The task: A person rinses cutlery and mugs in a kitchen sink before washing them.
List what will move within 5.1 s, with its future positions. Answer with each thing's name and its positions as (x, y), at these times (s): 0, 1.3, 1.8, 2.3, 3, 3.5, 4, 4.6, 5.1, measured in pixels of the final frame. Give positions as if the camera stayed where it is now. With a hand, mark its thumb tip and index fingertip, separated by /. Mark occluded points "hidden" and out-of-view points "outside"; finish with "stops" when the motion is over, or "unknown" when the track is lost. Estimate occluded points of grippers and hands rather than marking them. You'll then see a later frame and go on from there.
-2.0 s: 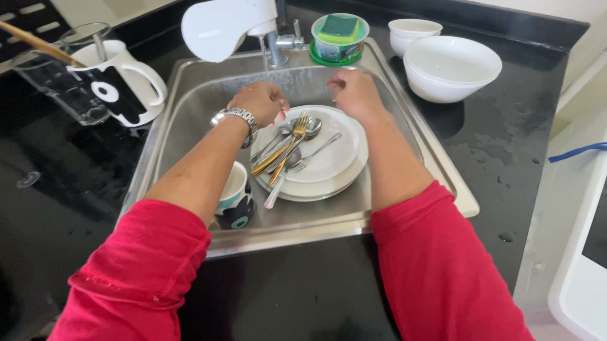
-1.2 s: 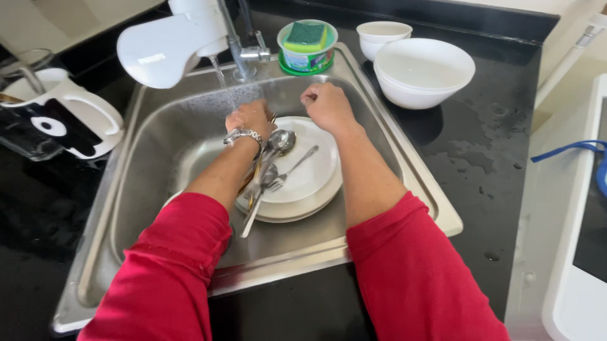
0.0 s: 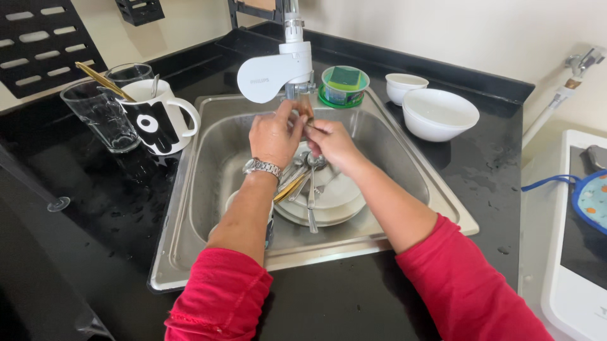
gold fork: (310, 122) (313, 156) (305, 154) (314, 155) (310, 143) (312, 151) (311, 154) (313, 148) (323, 154)
left hand: (305, 118)/(297, 113) (305, 130)/(299, 126) (295, 123)/(294, 123) (299, 127)/(296, 123) (283, 120)/(290, 121) (289, 120)/(292, 122) (295, 117)/(299, 123) (298, 127)/(298, 124) (306, 123)/(304, 120)
right hand: (307, 132)/(302, 136) (305, 148)/(300, 157) (302, 149)/(296, 159) (310, 151)/(304, 160) (315, 148)/(310, 148) (313, 150)/(306, 153) (311, 154)/(303, 158) (316, 154)/(314, 153) (321, 155)/(318, 155)

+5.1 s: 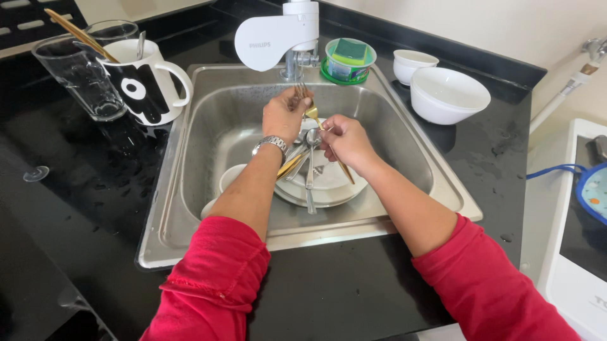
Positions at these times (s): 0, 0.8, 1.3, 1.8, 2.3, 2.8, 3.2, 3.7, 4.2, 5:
gold fork: (324, 134) (281, 101) (303, 104) (251, 89) (191, 72) (120, 52) stops
silver spoon: hidden hidden hidden hidden hidden hidden (311, 164) (317, 159) (310, 124) (309, 132)
left hand: (308, 99)/(306, 96) (262, 131)/(262, 123) (262, 135)/(267, 123) (255, 127)/(258, 122) (258, 123)/(262, 120) (257, 125)/(263, 119) (266, 135)/(271, 134) (320, 102)/(327, 113) (300, 98)/(293, 100) (307, 86)/(306, 101)
right hand: (322, 135)/(319, 135) (304, 62)/(296, 66) (311, 73)/(305, 77) unknown

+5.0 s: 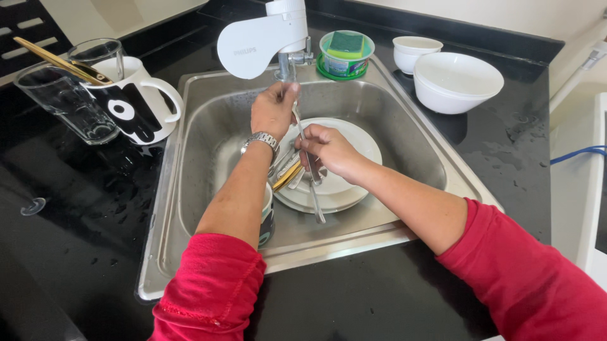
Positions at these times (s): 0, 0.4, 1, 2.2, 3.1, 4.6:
silver spoon: (303, 135) (305, 125) (308, 117) (318, 127) (311, 136) (300, 121)
left hand: (296, 87)/(297, 103) (291, 80)/(299, 100) (280, 73)/(287, 80) (318, 99)/(304, 93) (295, 89)/(301, 100) (288, 95)/(288, 83)
right hand: (303, 141)/(297, 143) (309, 131)/(302, 138) (314, 128)/(307, 127) (315, 121)/(308, 126) (310, 132)/(302, 131) (309, 146)/(299, 149)

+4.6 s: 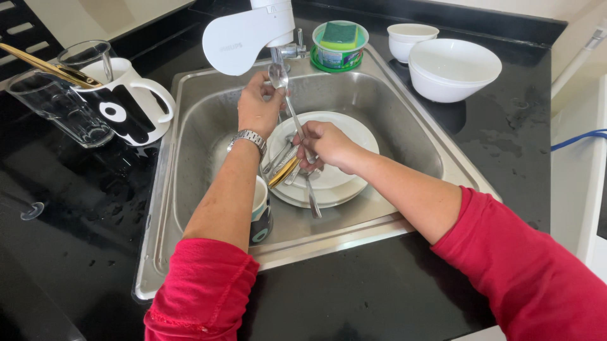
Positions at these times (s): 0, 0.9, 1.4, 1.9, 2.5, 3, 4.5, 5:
silver spoon: (294, 116) (299, 108) (233, 68) (165, 67) (105, 67) stops
silver spoon: hidden hidden hidden hidden hidden hidden (300, 116) (284, 127)
left hand: (281, 90)/(280, 78) (256, 126)/(257, 123) (222, 155)/(223, 155) (229, 156)/(234, 157) (233, 156)/(241, 152) (235, 166)/(242, 164) stops
right hand: (304, 141)/(294, 144) (326, 91)/(324, 87) (250, 11)/(245, 15) unknown

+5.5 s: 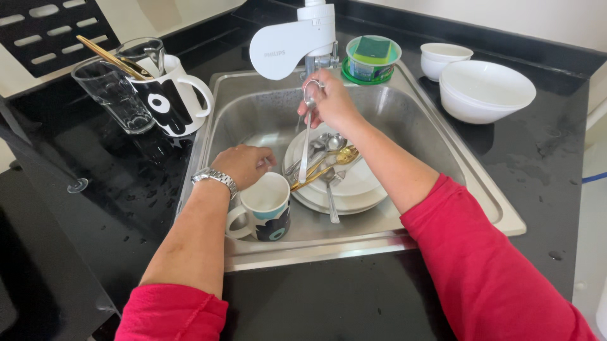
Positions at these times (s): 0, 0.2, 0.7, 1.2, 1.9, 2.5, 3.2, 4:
silver spoon: (307, 133) (308, 125) (309, 131) (315, 123) (326, 124) (328, 136) (329, 117) (331, 121)
left hand: (264, 166)/(273, 164) (265, 165)/(273, 164) (267, 166)/(274, 165) (301, 97)/(300, 98) (321, 93)/(318, 88) (329, 100)/(322, 99) (305, 86)/(308, 81) (322, 83)/(314, 74)
right hand: (310, 85)/(303, 84) (305, 88)/(300, 92) (302, 91)/(296, 97) (314, 72)/(315, 78) (324, 123)/(313, 128) (324, 130)/(313, 135) (334, 118)/(324, 124) (332, 124)/(325, 123)

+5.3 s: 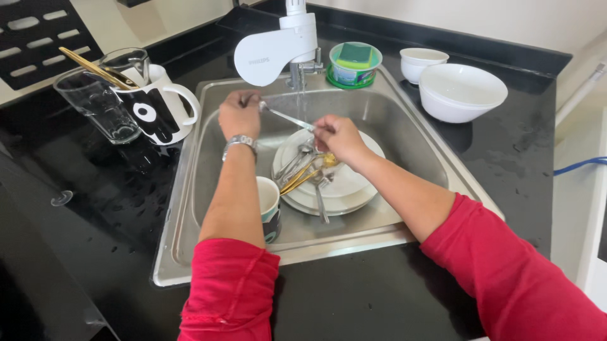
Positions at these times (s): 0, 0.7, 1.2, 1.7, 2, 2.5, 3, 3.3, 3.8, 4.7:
silver spoon: (289, 118) (290, 122) outside (123, 46) (149, 70) hidden hidden hidden hidden hidden
gold spoon: (310, 175) (310, 175) (310, 175) (310, 175) (310, 175) (310, 175) (310, 175) (331, 155) (318, 169) (327, 153)
left hand: (257, 98)/(256, 95) (273, 156)/(275, 143) (262, 168)/(258, 153) (266, 171)/(270, 167) (276, 172)/(272, 163) (257, 156)/(263, 149) (320, 169)/(318, 167) (321, 162)/(317, 157) (318, 161)/(313, 162) (331, 146)/(331, 145)
right hand: (315, 132)/(312, 128) (296, 105)/(291, 103) outside (134, 13)/(122, 24) (143, 33)/(159, 47) (337, 142)/(339, 141) (339, 145)/(337, 141) (336, 127)/(335, 123) (337, 140)/(337, 136) (331, 116)/(333, 117)

